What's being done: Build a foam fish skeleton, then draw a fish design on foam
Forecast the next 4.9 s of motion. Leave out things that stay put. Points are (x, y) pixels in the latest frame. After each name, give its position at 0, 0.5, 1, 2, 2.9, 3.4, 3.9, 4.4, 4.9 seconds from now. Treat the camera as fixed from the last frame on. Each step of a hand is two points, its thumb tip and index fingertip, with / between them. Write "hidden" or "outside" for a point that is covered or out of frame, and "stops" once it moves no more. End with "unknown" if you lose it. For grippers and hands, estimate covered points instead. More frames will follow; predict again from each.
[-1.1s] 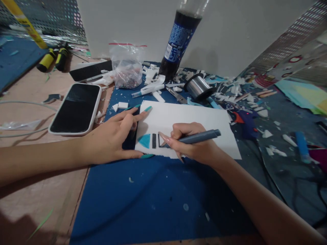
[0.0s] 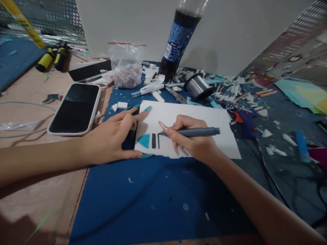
right hand: (164, 129)/(179, 139) (167, 128)/(183, 139) (166, 132)/(183, 142) (163, 139)/(181, 148) (166, 134)/(183, 143) (165, 137)/(183, 145) (165, 130)/(182, 140) (164, 129)/(180, 138) (164, 134)/(182, 142)

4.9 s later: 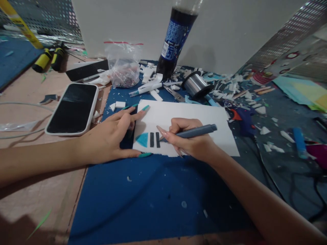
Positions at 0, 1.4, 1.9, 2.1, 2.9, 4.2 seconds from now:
left hand: (142, 155)/(142, 124) (140, 157)/(134, 127) (141, 157)/(136, 124) (141, 158)/(136, 124) (142, 157)/(136, 126) (141, 157)/(138, 123)
right hand: (162, 133)/(180, 141) (162, 127)/(176, 137) (160, 128)/(175, 138) (160, 128)/(176, 138) (160, 129)/(177, 140) (160, 139)/(181, 146)

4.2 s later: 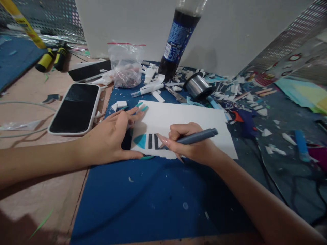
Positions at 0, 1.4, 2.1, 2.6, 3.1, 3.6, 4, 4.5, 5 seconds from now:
grey marker pen: (189, 140) (193, 133) (191, 134) (190, 134) (192, 136) (191, 138) (192, 138) (191, 133) (190, 133)
left hand: (143, 158)/(140, 124) (143, 156)/(138, 125) (142, 156)/(139, 122) (143, 155)/(139, 123) (143, 156)/(139, 121) (143, 155)/(142, 118) (141, 155)/(141, 117) (143, 156)/(140, 121) (143, 156)/(140, 121)
right hand: (162, 140)/(183, 148) (167, 128)/(183, 141) (165, 129)/(181, 141) (164, 130)/(180, 141) (164, 132)/(182, 144) (165, 137)/(182, 147) (164, 138)/(184, 148) (165, 128)/(181, 139) (164, 128)/(179, 139)

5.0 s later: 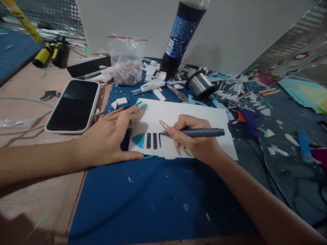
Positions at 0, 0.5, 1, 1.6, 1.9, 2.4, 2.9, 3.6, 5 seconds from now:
right hand: (165, 127)/(181, 139) (166, 129)/(182, 140) (168, 127)/(183, 139) (168, 129)/(186, 142) (167, 133)/(185, 145) (167, 138)/(188, 147) (167, 133)/(186, 144) (166, 131)/(184, 141) (166, 130)/(183, 142)

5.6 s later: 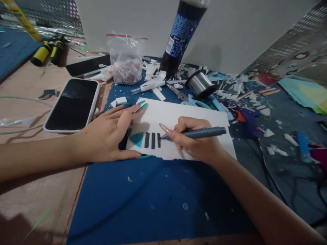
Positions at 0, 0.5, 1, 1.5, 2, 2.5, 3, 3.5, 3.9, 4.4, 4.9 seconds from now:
right hand: (166, 131)/(183, 142) (164, 138)/(183, 148) (163, 127)/(180, 138) (166, 127)/(181, 138) (166, 130)/(184, 142) (166, 137)/(184, 148) (162, 141)/(179, 150) (165, 139)/(184, 148) (164, 132)/(180, 142) (162, 139)/(180, 148) (161, 138)/(180, 147)

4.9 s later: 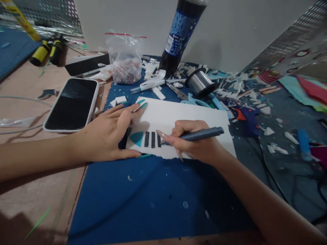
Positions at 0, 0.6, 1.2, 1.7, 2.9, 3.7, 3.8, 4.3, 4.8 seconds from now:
grey marker pen: (193, 136) (192, 131) (193, 134) (201, 132) (197, 134) (202, 132) (207, 131) (199, 133) (199, 133)
right hand: (161, 137)/(179, 145) (162, 128)/(179, 138) (163, 135)/(181, 144) (172, 126)/(191, 141) (170, 131)/(188, 143) (172, 127)/(193, 141) (178, 123)/(197, 139) (172, 128)/(187, 140) (174, 127)/(191, 140)

